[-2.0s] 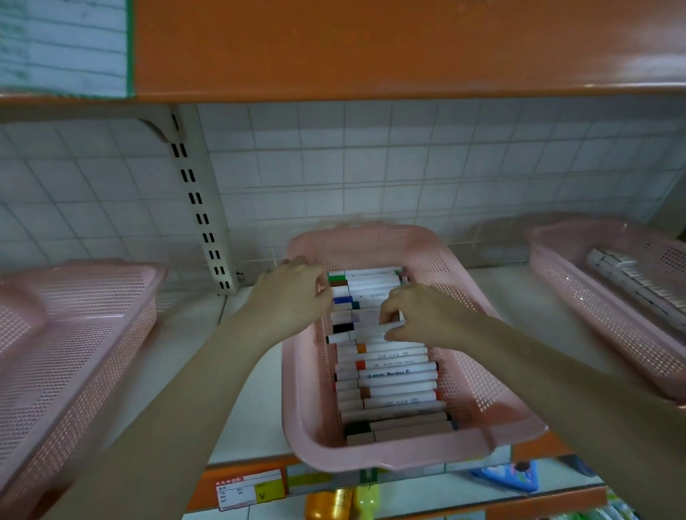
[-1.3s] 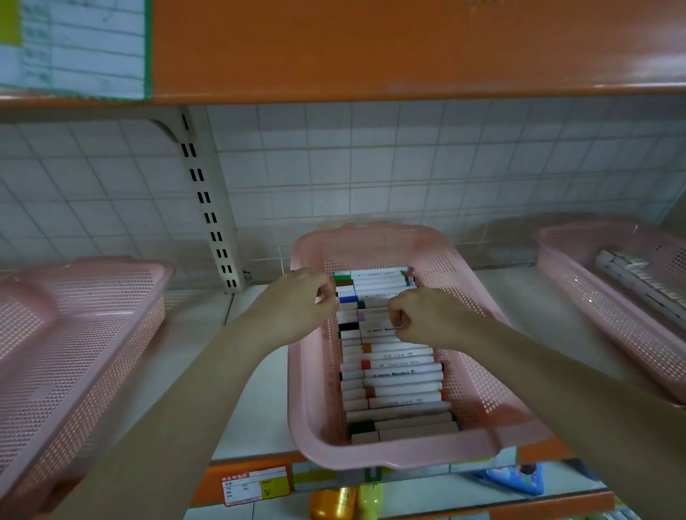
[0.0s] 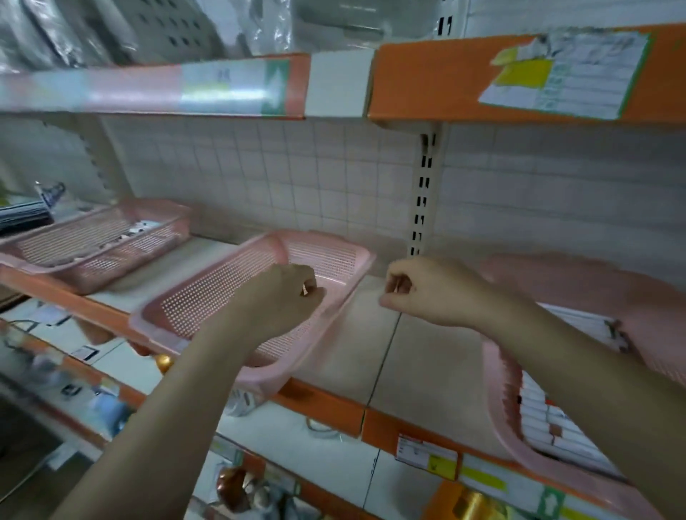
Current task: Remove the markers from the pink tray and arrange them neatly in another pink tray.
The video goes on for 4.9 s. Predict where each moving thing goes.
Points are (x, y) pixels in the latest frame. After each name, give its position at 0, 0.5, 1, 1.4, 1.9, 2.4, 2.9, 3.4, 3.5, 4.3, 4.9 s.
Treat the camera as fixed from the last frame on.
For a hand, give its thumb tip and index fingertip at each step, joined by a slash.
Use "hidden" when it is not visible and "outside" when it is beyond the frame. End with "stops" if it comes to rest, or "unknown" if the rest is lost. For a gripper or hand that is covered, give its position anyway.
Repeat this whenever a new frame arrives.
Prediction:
white marker with orange cap: hidden hidden hidden hidden hidden hidden hidden (92, 243) (92, 243) (126, 224) (109, 216)
white marker with black band: hidden hidden hidden hidden hidden hidden hidden hidden hidden (88, 216) (91, 200)
white marker with blue cap: hidden hidden hidden hidden hidden hidden hidden (142, 220) (131, 216) (76, 200) (73, 202)
left hand: (321, 286)/(311, 296) (212, 262)/(205, 270) (162, 254)/(154, 262) (140, 237)/(123, 246) (109, 221)/(123, 223) (136, 241)/(158, 232) (146, 243)/(158, 239) (130, 224)/(135, 226) (127, 218)/(126, 221) (84, 203)/(68, 210) (77, 204)/(66, 212)
right hand: (378, 297)/(386, 294) (239, 267)/(249, 268) (185, 252)/(198, 253) (171, 239)/(181, 238) (141, 224)/(150, 224) (129, 223)/(137, 223) (134, 223)/(144, 225) (127, 227)/(130, 230) (129, 228)/(132, 233) (148, 232)/(154, 223) (128, 225)/(139, 221)

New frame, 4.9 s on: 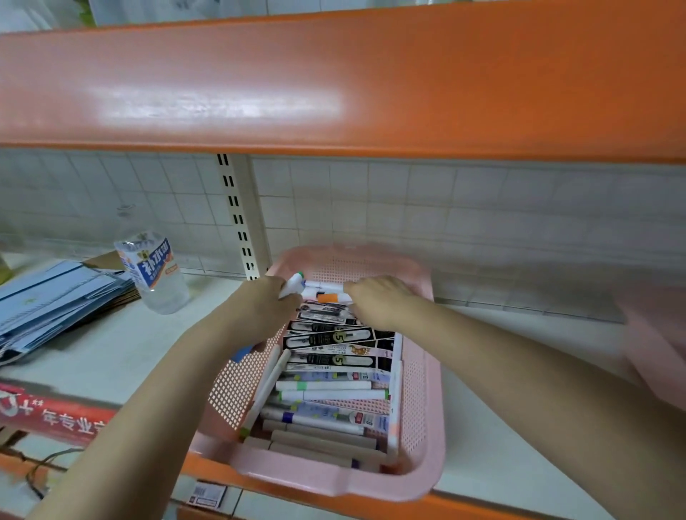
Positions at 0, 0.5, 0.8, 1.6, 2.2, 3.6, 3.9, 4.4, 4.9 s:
white marker with orange cap: (334, 298) (534, 286) outside outside outside outside outside outside outside
white marker with black band: (412, 295) (521, 278) outside outside outside outside outside outside outside
white marker with blue cap: (290, 286) (451, 270) (676, 307) outside outside outside outside outside outside
white marker with green end: (294, 281) (435, 262) (614, 290) outside outside outside outside outside outside
left hand: (297, 289)/(284, 309) (440, 272)/(422, 293) (614, 300)/(581, 321) outside outside outside outside outside outside
right hand: (346, 303)/(350, 292) (502, 292)/(530, 292) outside outside outside outside outside outside outside

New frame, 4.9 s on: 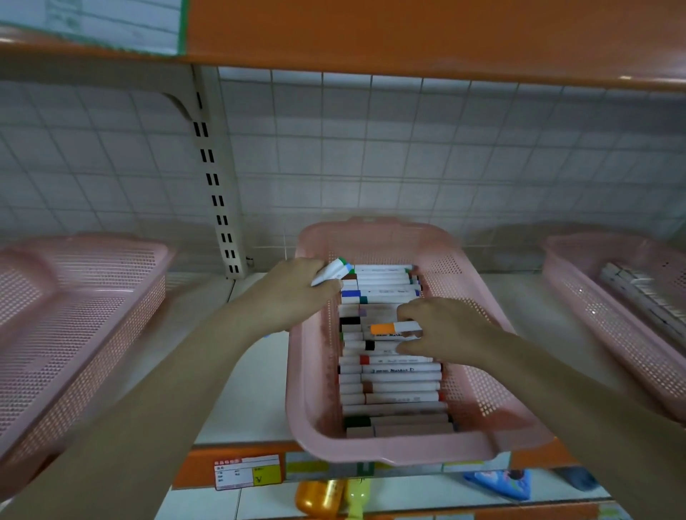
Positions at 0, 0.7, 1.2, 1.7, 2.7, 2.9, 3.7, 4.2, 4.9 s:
white marker with orange cap: (394, 328) (372, 352) (387, 363) stops
white marker with blue cap: (334, 273) (336, 277) (362, 298) (387, 359) (389, 372) stops
white marker with green end: (329, 270) (330, 273) (366, 289) (354, 277) (372, 292) (388, 308) (393, 380) (399, 390) (399, 390)
white marker with magenta band: hidden hidden hidden hidden hidden hidden (341, 298) (364, 322) (393, 389)
left hand: (339, 276)/(311, 287) (339, 282)/(314, 292) (373, 297)/(350, 308) (349, 277)/(336, 294) (349, 297)/(346, 300) (360, 309)/(347, 323) (321, 304)/(326, 310) (352, 319)/(351, 321) (362, 311)/(349, 325)
right hand: (393, 344)/(405, 331) (382, 348)/(381, 339) (372, 311)/(376, 286) (403, 354)/(398, 337) (392, 323)/(393, 307) (377, 318)/(369, 291) (406, 367)/(401, 355) (386, 337)/(390, 324) (409, 380)/(401, 362)

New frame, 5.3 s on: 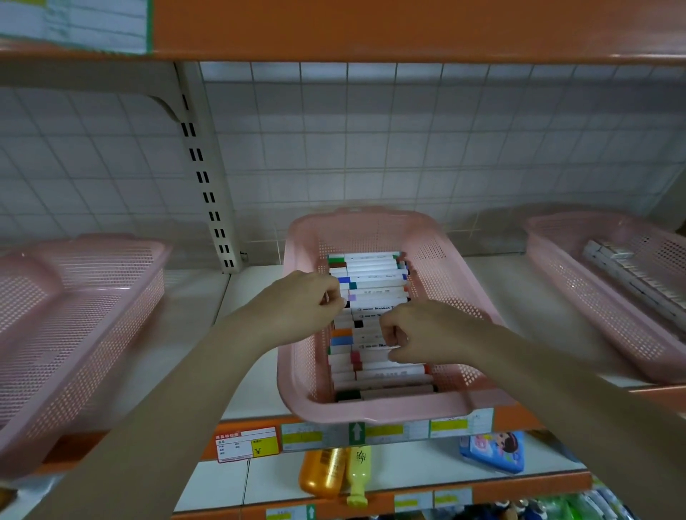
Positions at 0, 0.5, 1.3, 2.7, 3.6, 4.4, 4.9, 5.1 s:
left hand: (342, 296)/(333, 311) (273, 282)/(263, 300) outside outside outside outside outside outside
right hand: (388, 349)/(391, 343) (335, 311)/(344, 311) outside outside outside outside outside outside

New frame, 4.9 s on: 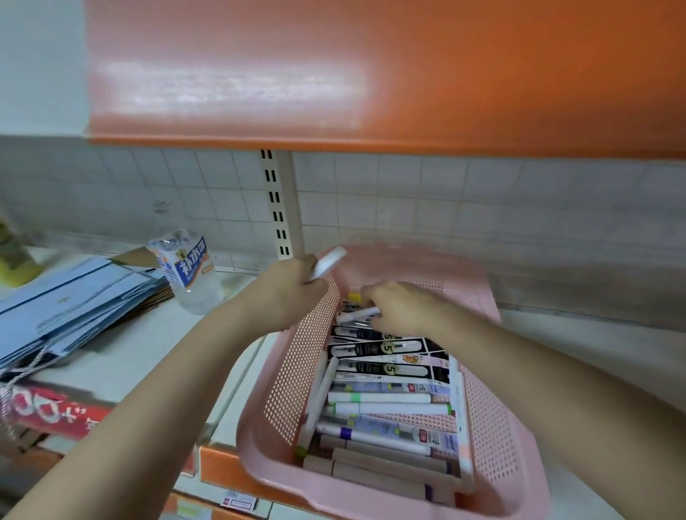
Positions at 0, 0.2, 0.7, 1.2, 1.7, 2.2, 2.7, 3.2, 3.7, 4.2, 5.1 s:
white marker with yellow cap: (359, 298) (368, 299) (371, 287) (315, 366) (318, 390) (470, 329) outside outside outside outside outside
white marker with purple cap: (359, 315) (370, 291) (376, 290) (316, 354) (314, 381) hidden hidden hidden outside hidden hidden
white marker with light pink cap: (328, 263) (325, 266) (317, 272) (330, 270) (345, 273) (439, 266) outside outside outside outside outside
left hand: (320, 277)/(315, 285) (319, 280)/(312, 288) (310, 286)/(305, 295) (321, 284)/(316, 292) (335, 288)/(326, 297) (429, 279)/(419, 292) outside outside outside outside outside
right hand: (378, 318)/(370, 315) (395, 300)/(385, 296) (390, 296)/(392, 293) (337, 368)/(346, 360) (320, 386)/(334, 376) (464, 333)/(457, 320) outside outside outside outside outside

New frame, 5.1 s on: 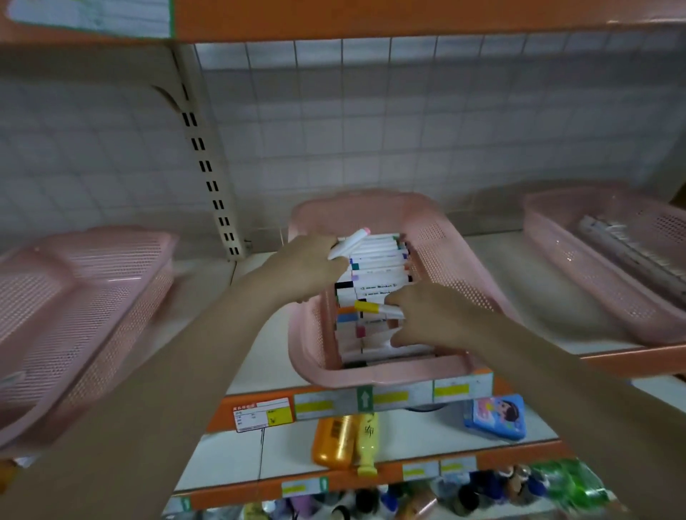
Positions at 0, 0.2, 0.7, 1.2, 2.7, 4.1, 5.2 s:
white marker with yellow cap: (378, 309) (376, 309) (358, 326) (354, 322) (369, 345) stops
white marker with purple cap: hidden hidden (370, 338) (371, 331) (364, 347) (390, 343) (390, 343)
white marker with light pink cap: (348, 243) (346, 243) (349, 243) (344, 245) (351, 250) (314, 257) (332, 274)
white marker with brown band: hidden hidden hidden hidden hidden (362, 326) (396, 364)
left hand: (342, 257)/(337, 268) (340, 256)/(336, 267) (340, 255)/(333, 264) (338, 258)/(331, 265) (345, 261)/(338, 268) (339, 246)/(340, 260) (358, 260)/(339, 275)
right hand: (389, 337)/(397, 319) (382, 338)/(391, 319) (367, 343)/(369, 339) (376, 350)/(375, 347) (389, 345)/(383, 347) (381, 323)/(378, 314) (353, 264)/(349, 252)

